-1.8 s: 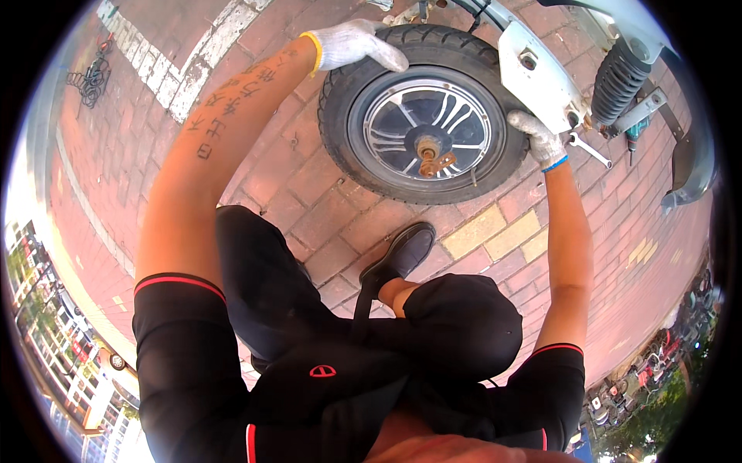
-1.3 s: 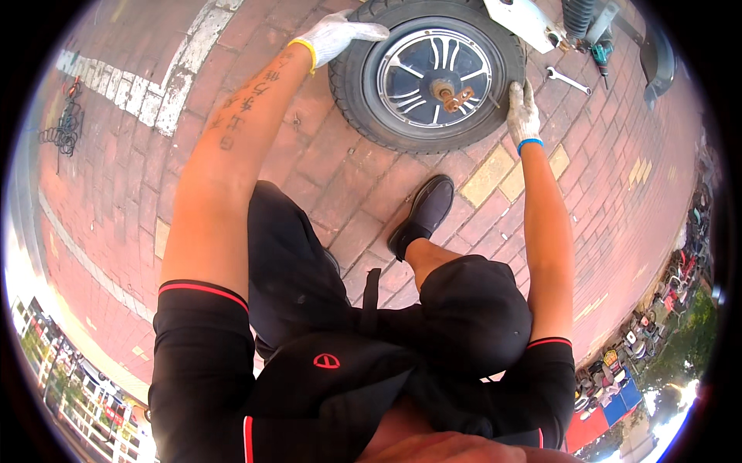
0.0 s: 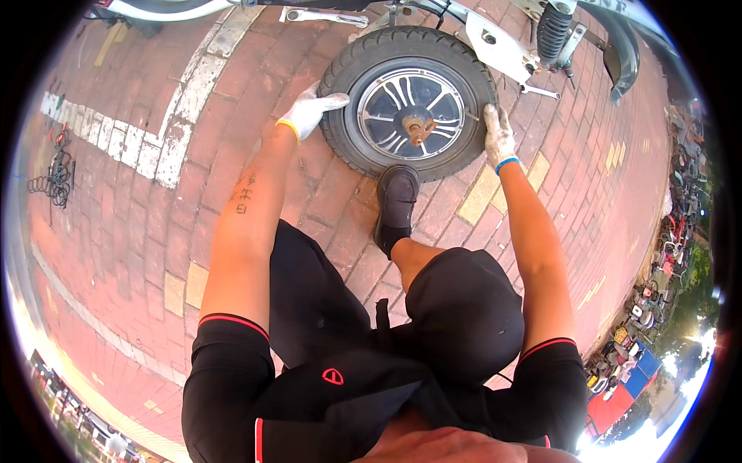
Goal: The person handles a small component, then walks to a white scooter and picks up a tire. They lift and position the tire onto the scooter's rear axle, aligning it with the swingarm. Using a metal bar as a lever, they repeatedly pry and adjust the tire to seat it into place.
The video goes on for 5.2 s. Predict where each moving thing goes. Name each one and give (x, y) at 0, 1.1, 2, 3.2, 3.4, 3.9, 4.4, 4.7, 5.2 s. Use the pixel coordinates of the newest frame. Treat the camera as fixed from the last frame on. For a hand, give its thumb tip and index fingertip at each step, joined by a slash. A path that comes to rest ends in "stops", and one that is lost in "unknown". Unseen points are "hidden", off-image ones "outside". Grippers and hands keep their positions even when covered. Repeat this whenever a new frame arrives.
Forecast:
left hand: (348, 97)/(337, 81) (342, 98)/(337, 89) (352, 103)/(348, 89) (348, 94)/(332, 90) (351, 91)/(334, 89) (351, 83)/(335, 85) (347, 94)/(328, 94) stops
right hand: (490, 106)/(499, 107) (491, 112)/(494, 110) (499, 126)/(497, 118) (510, 116)/(510, 117) (504, 114)/(507, 115) (503, 105)/(503, 104) (503, 101)/(503, 99) (497, 122)/(500, 117) (495, 128)/(501, 118)

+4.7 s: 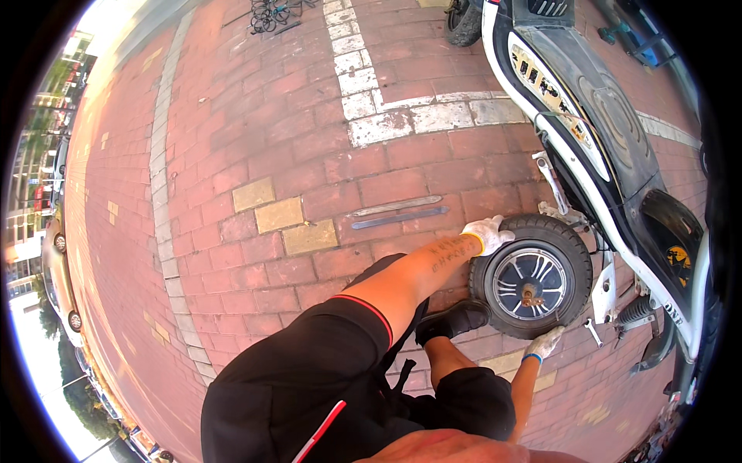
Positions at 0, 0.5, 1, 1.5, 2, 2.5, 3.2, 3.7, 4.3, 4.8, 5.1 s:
scooter wheel with black tire: (530, 277) (531, 278) (538, 272) (542, 274) (539, 271) (543, 267) (544, 258) (550, 267) (553, 270) (547, 275) (546, 273)
right hand: (558, 329)/(562, 327) (554, 331)/(562, 328) (551, 334)/(553, 335) (555, 334)/(552, 334) (553, 337)/(553, 334) (553, 328)/(564, 324) (555, 246)/(572, 232) (564, 323)/(580, 319) (564, 303)/(576, 310) (532, 332)/(544, 328) (524, 334)/(539, 332)

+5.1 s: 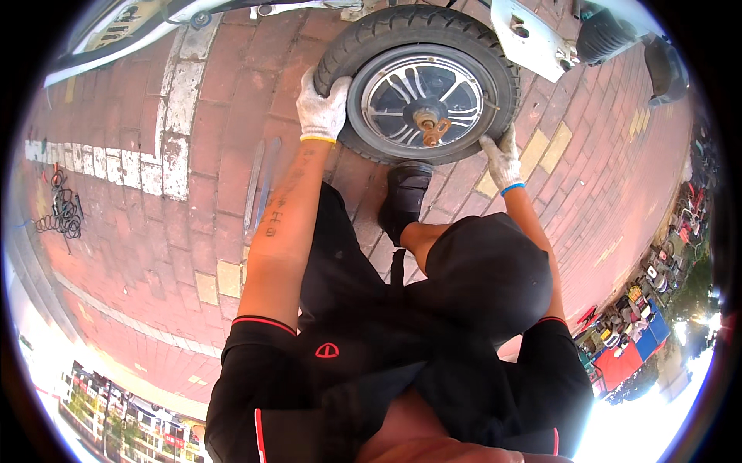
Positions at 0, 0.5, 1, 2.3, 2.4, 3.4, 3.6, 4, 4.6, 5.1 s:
gray steel tire lever: (254, 183) (254, 183) (257, 168) (302, 138) (339, 130) (345, 47) (342, 54) (336, 69) (345, 129) (383, 130)
left hand: (347, 77)/(320, 66) (352, 80)/(323, 66) (272, 186)/(262, 180) (311, 142)/(316, 121) (351, 122)/(359, 101) (361, 61)/(341, 51) (363, 62)/(343, 52) (360, 58)/(346, 49) (355, 60)/(341, 48) (346, 55)/(337, 47)
right hand: (485, 135)/(500, 114) (480, 142)/(494, 130) (453, 230)/(460, 222) (497, 143)/(487, 112) (433, 155)/(428, 106) (400, 1)/outside (337, 22)/(340, 16) (399, 48)/(408, 53) (398, 158)/(383, 144) (408, 183)/(400, 172)

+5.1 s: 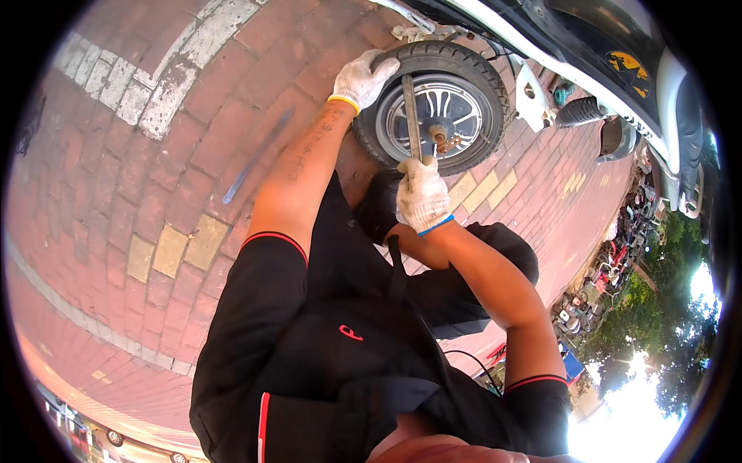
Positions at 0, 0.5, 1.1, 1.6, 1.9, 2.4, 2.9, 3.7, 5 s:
gray steel tire lever: (413, 125) (407, 104) (405, 104) (405, 104) (407, 104) (407, 121) stops
bluish steel tire lever: (256, 156) (256, 156) (256, 156) (253, 165) (284, 126) (504, 80) (499, 66) (477, 47) (522, 97)
left hand: (395, 59)/(380, 50) (423, 112)/(363, 82) (422, 99)/(367, 82) (418, 108)/(365, 87) (417, 107)/(368, 87) (419, 103)/(366, 83) stops
right hand: (407, 177)/(403, 166) (395, 172)/(400, 160) (363, 117)/(364, 114) (266, 139)/(262, 139) (311, 121)/(305, 115) (548, 98)/(552, 95) (541, 73)/(547, 69) (513, 38)/(518, 31) (570, 107)/(557, 88)

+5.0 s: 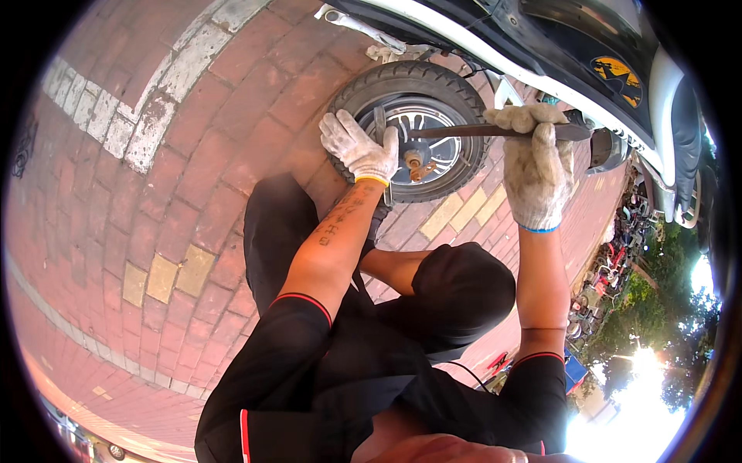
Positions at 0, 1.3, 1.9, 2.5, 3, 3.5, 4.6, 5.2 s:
bluish steel tire lever: (493, 131) (450, 39) (430, 39) (465, 56) (414, 38) (389, 59) (508, 95) (492, 224)
left hand: (393, 130)/(338, 112) (393, 134)/(339, 114) (391, 134)/(341, 114) (389, 133)/(336, 114) (391, 135)/(340, 114) (391, 136)/(343, 114) (387, 131)/(337, 112) (376, 127)/(326, 111)
right hand: (550, 137)/(536, 115) (530, 0)/(476, 13) outside outside outside outside/(405, 9) (596, 79)/(571, 108) (518, 213)/(503, 223)

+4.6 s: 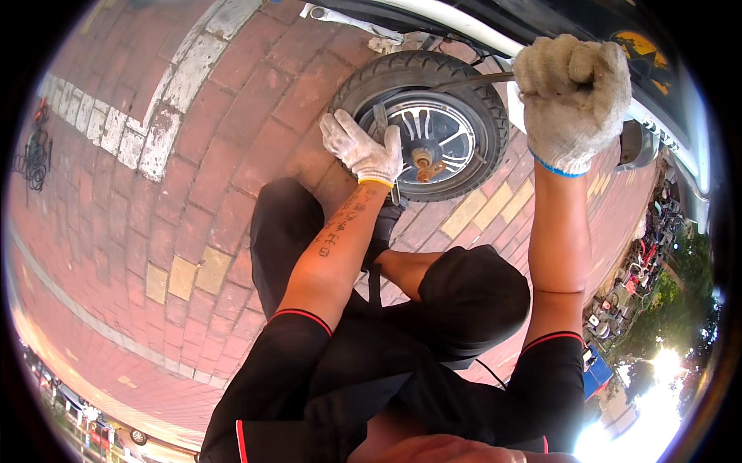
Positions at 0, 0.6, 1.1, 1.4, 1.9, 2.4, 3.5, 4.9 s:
scooter wheel with black tire: (420, 128) (426, 130) (435, 139) (435, 139) (435, 139) (422, 128) (455, 148) (458, 140)
gray steel tire lever: (386, 148) (380, 158) (354, 169) (327, 144) hidden hidden (528, 166) (444, 153)
bluish steel tire lever: (493, 79) (502, 228) (436, 237) (411, 240) stops
left hand: (393, 126)/(336, 111) (381, 123)/(326, 110) (372, 113)/(380, 129) (361, 105)/(372, 118) (356, 82)/(382, 92) (368, 73)/(346, 58) (452, 120)/(436, 80) (445, 103)/(424, 62)
right hand: (614, 53)/(587, 92) (536, 215)/(519, 227) (399, 218)/(403, 218) (435, 208)/(436, 194) (326, 139)/(339, 117) (422, 89)/(432, 82) (553, 189)/(551, 183) (442, 206)/(434, 199)

